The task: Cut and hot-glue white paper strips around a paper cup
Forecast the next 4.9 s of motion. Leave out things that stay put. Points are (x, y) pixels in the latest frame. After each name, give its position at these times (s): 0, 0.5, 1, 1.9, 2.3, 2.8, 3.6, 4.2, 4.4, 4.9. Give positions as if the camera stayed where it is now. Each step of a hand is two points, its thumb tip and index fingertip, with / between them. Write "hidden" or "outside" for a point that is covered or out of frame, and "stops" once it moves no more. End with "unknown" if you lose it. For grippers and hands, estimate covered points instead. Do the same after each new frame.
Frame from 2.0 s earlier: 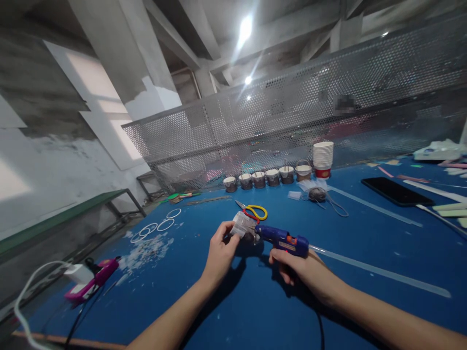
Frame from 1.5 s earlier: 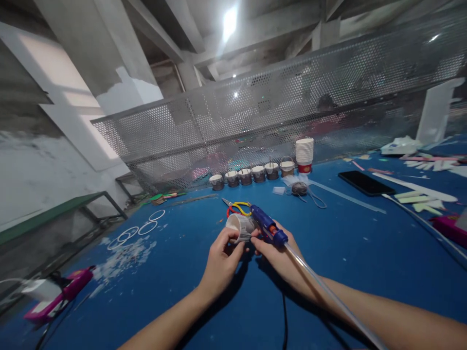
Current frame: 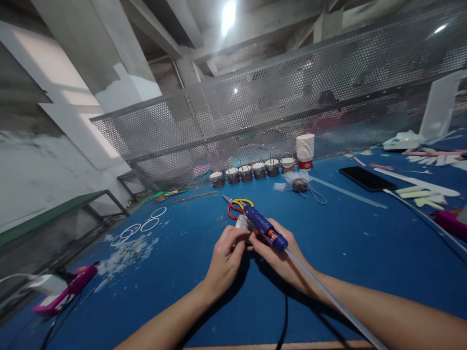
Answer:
small paper cup wrapped with white strips: (243, 227) (238, 224) (236, 221) (239, 222) (239, 223) (238, 222) (235, 224) (239, 224) (239, 226) (235, 222)
blue hot glue gun: (266, 228) (274, 220) (272, 223) (270, 234) (269, 236) (271, 233) (275, 225) (277, 221) (276, 221) (270, 229)
left hand: (245, 238)/(253, 237) (234, 232)/(233, 228) (231, 231)/(227, 223) (235, 232)/(231, 223) (236, 232)/(232, 225) (234, 230)/(230, 223) (237, 232)/(231, 237) (240, 238)/(240, 223) (230, 234)/(238, 230) (231, 227)/(230, 218)
right hand: (252, 238)/(255, 238) (264, 228)/(272, 246) (262, 233)/(271, 252) (260, 244)/(272, 251) (260, 244)/(274, 254) (260, 243)/(276, 251) (261, 237)/(275, 252) (261, 231)/(273, 245) (262, 230)/(272, 244) (257, 239)/(270, 253)

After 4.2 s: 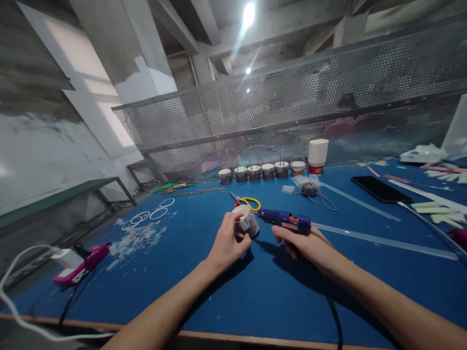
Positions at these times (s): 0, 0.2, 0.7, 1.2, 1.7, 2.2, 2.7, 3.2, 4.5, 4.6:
blue hot glue gun: (286, 221) (285, 221) (278, 228) (275, 230) (272, 231) (271, 231) (272, 233) (271, 235) (280, 229) (281, 228)
left hand: (246, 234)/(247, 220) (238, 229)/(245, 226) (239, 223)/(238, 214) (242, 218)/(239, 218) (243, 218)/(240, 218) (246, 226)/(242, 220) (247, 227)/(243, 220) (247, 227)/(243, 221) (241, 219)/(239, 219) (242, 219)/(238, 219)
right hand: (270, 229)/(280, 244) (270, 228)/(280, 243) (265, 237)/(276, 252) (262, 240)/(273, 254) (260, 238)/(270, 252) (259, 238)/(271, 251) (263, 238)/(274, 248) (262, 240)/(272, 249) (265, 237)/(278, 253) (266, 235)/(276, 251)

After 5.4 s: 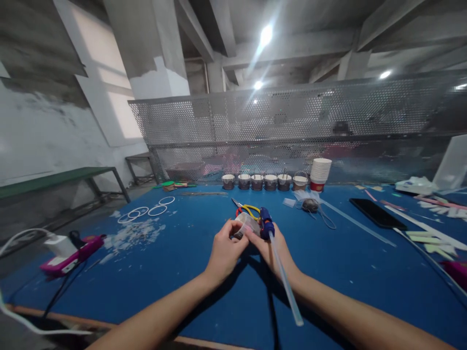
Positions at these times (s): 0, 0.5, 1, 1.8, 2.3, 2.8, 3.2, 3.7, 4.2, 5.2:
left hand: (249, 233)/(244, 232) (247, 237)/(247, 232) (250, 236)/(249, 237) (248, 237)/(249, 233) (246, 235)/(248, 227) (249, 234)/(252, 228) (246, 231)/(249, 225) (240, 227)/(241, 219) (225, 211)/(226, 222) (241, 231)/(241, 233)

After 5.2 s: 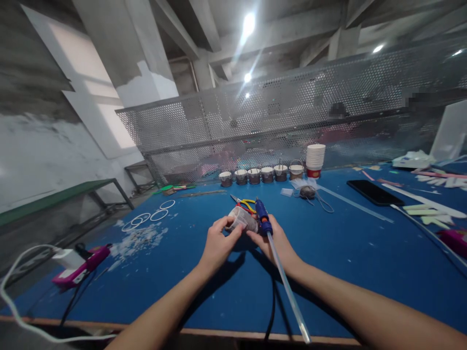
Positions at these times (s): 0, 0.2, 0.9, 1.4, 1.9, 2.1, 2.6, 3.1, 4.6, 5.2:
small paper cup wrapped with white strips: (243, 220) (244, 217) (243, 220) (230, 211) (221, 207) (223, 207) (229, 210) (234, 211) stops
blue hot glue gun: (263, 219) (268, 215) (267, 216) (274, 211) (266, 219) (261, 225) (259, 230) stops
left hand: (239, 225)/(240, 227) (231, 220)/(235, 217) (233, 224)/(238, 227) (220, 215)/(226, 215) (212, 210)/(216, 207) (214, 211)/(218, 208) (223, 214)/(223, 211) (228, 216)/(230, 216) (229, 220)/(233, 219) (228, 219)/(232, 219)
right hand: (250, 232)/(254, 222) (250, 226)/(251, 219) (249, 225)/(249, 225) (255, 215)/(257, 216) (250, 225)/(254, 235) (246, 231)/(252, 244) (243, 239)/(252, 250) (242, 241)/(250, 249) (247, 239)/(257, 247) (247, 240)/(258, 249)

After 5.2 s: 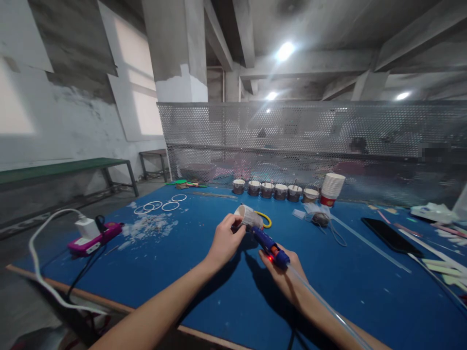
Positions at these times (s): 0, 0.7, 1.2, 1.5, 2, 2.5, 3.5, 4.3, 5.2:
small paper cup wrapped with white strips: (249, 218) (249, 217) (250, 221) (253, 223) (261, 230) (262, 229) (247, 221) (255, 227) (260, 235)
blue hot glue gun: (271, 246) (274, 246) (287, 237) (286, 233) (285, 231) (286, 231) (284, 236) (288, 232) (290, 231)
left hand: (243, 226)/(247, 226) (241, 225)/(243, 223) (244, 222)/(242, 225) (248, 229)/(245, 230) (258, 242)/(252, 244) (258, 241)/(255, 246) (245, 219)/(240, 223) (254, 233)/(249, 236) (252, 226)/(253, 225)
right hand: (261, 251)/(269, 263) (261, 250)/(270, 261) (272, 238)/(278, 259) (270, 234)/(272, 240) (263, 239)/(270, 233) (267, 235)/(269, 232) (271, 238)/(270, 257) (271, 236)/(271, 238) (273, 231)/(276, 236)

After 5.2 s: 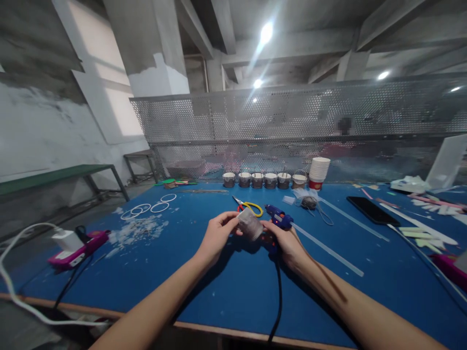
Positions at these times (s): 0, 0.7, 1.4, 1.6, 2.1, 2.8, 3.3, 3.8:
small paper cup wrapped with white strips: (250, 226) (238, 218) (236, 212) (239, 211) (241, 211) (238, 211) stops
blue hot glue gun: (279, 219) (274, 223) (268, 229) (264, 235) stops
left hand: (240, 218)/(242, 217) (233, 217)/(229, 217) (231, 217)/(231, 212) (233, 215)/(233, 213) (237, 217)/(237, 215) (237, 220)/(239, 217) (237, 219)/(238, 217) (233, 213)/(232, 215)
right hand: (262, 221)/(266, 224) (257, 228)/(259, 239) (251, 237)/(256, 248) (249, 243)/(255, 254) (249, 240)/(259, 255) stops

